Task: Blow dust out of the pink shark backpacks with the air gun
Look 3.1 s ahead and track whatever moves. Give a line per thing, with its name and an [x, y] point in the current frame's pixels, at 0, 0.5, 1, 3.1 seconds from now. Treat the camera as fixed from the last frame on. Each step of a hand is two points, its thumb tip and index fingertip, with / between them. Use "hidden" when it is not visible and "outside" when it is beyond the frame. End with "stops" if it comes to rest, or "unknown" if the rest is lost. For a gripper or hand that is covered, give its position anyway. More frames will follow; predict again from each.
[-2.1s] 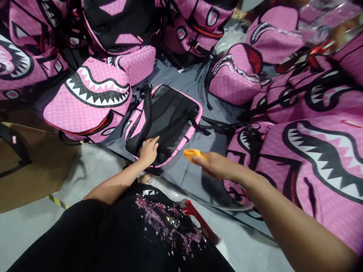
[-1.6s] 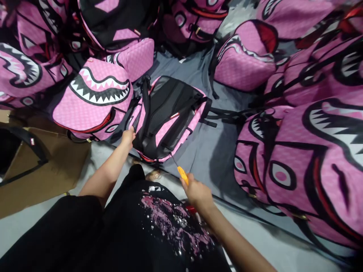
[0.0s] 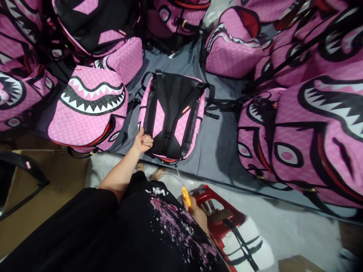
orange air gun: [186, 196] [175, 181] [197, 180] [192, 169]
pink shark backpack: [172, 117] [169, 117] [232, 93] [172, 121]
left hand: [140, 126]/[141, 138] [163, 158]/[173, 144] [199, 124]/[187, 103] [180, 105]/[173, 114]
right hand: [184, 193]/[185, 190] [174, 184]/[176, 184] [193, 186]/[193, 178] [196, 159]/[196, 172]

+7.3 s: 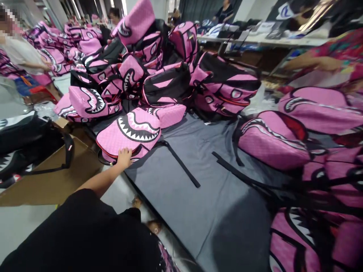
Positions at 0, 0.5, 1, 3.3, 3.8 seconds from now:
orange air gun: hidden [205, 244] [204, 245] hidden [173, 217]
pink shark backpack: [129, 134] [152, 139] [176, 165] [180, 164] [182, 166]
left hand: [135, 159]/[133, 150] [149, 131]/[148, 137] [156, 152]/[152, 145] [176, 187]/[176, 174] [157, 158]/[161, 165]

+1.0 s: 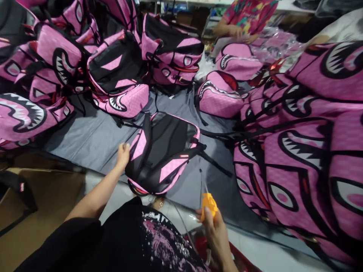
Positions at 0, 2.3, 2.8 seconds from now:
orange air gun: [209, 206] hidden [176, 196]
left hand: [139, 147]/[132, 141] [171, 172]/[166, 160] [142, 152]/[148, 157]

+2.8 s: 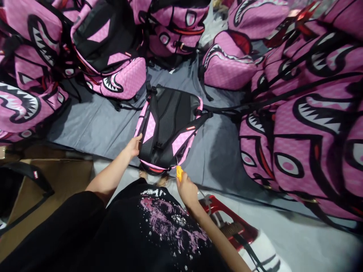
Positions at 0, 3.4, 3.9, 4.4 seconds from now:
pink shark backpack: [169, 128] [185, 142] [168, 129] [166, 133]
left hand: [142, 134]/[149, 139] [183, 145]/[187, 146] [177, 125]/[167, 131] [175, 121]/[169, 127]

